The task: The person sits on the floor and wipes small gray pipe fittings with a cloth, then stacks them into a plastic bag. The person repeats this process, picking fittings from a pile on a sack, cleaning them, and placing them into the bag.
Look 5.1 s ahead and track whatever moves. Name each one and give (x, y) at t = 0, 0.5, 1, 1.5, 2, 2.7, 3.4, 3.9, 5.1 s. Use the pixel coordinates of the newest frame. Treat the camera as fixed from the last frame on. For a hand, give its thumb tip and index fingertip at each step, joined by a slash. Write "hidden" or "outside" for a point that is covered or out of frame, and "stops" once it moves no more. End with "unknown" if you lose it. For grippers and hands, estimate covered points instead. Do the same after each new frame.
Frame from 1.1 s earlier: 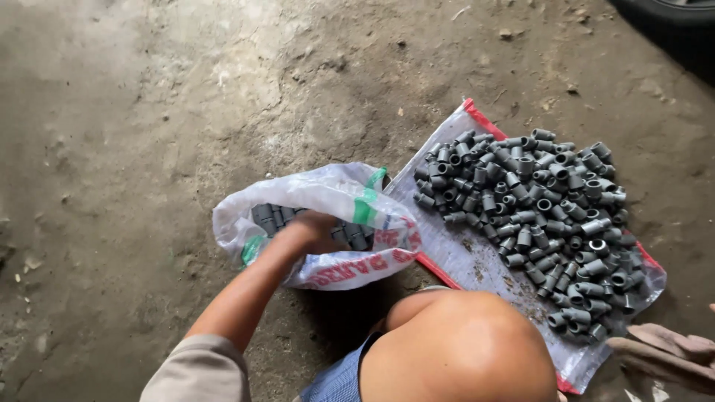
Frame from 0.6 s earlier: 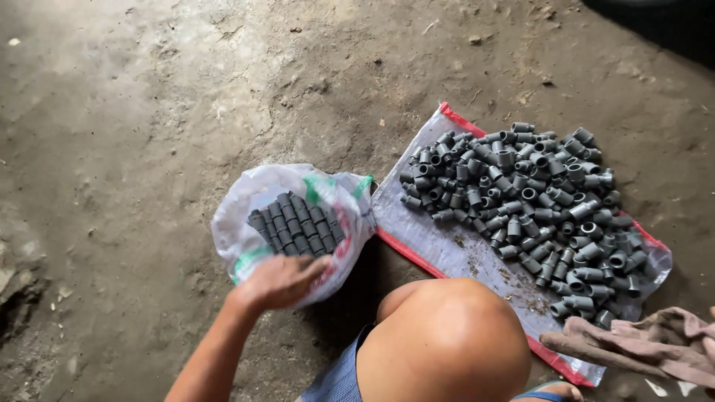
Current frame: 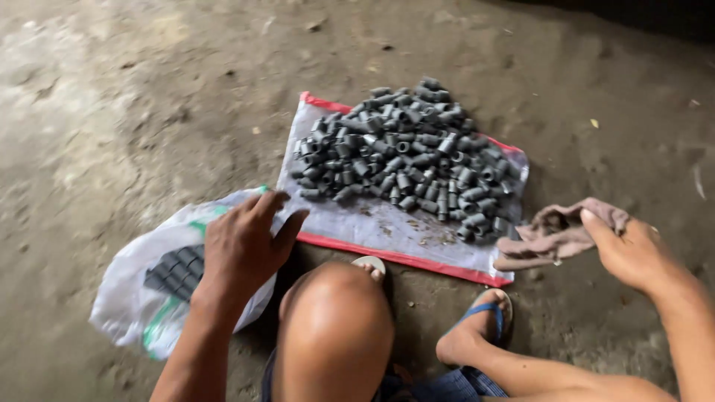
pinkish-brown cloth: (559, 232) (569, 245) (561, 187) (516, 137) (482, 144) (485, 140) (488, 156) (473, 201) (460, 200)
small gray pipe fitting: hidden hidden (364, 175) (397, 147) (467, 87) (471, 94) (474, 101) hidden hidden
left hand: (303, 215)/(284, 205) (354, 197)/(350, 189) (370, 180)/(374, 176) (505, 86)/(498, 94) (481, 93)/(467, 68) (491, 85)/(497, 97) (463, 70)/(487, 81) (500, 130)/(471, 163) (347, 119)/(337, 121)
right hand: (587, 215)/(585, 206) (623, 244)/(632, 260) (598, 170)/(555, 167) (532, 113)/(537, 65) (514, 120)/(497, 91) (476, 125)/(493, 93) (534, 71)/(500, 96) (476, 149)/(471, 147) (458, 157)/(456, 150)

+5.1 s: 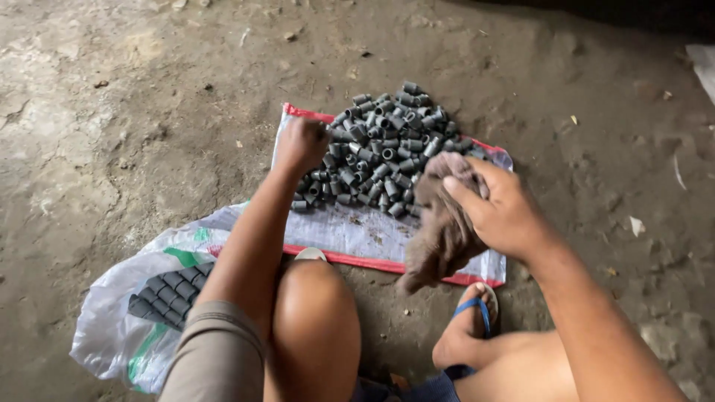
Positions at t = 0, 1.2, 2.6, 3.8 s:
pinkish-brown cloth: (444, 221) (448, 137) (494, 152) (478, 170)
left hand: (331, 137)/(321, 140) (439, 99)/(432, 113) (415, 99)/(420, 113) (475, 129)/(462, 158)
right hand: (439, 179)/(437, 171) (448, 134)/(449, 96) (520, 106)/(499, 105) (472, 120)/(488, 127)

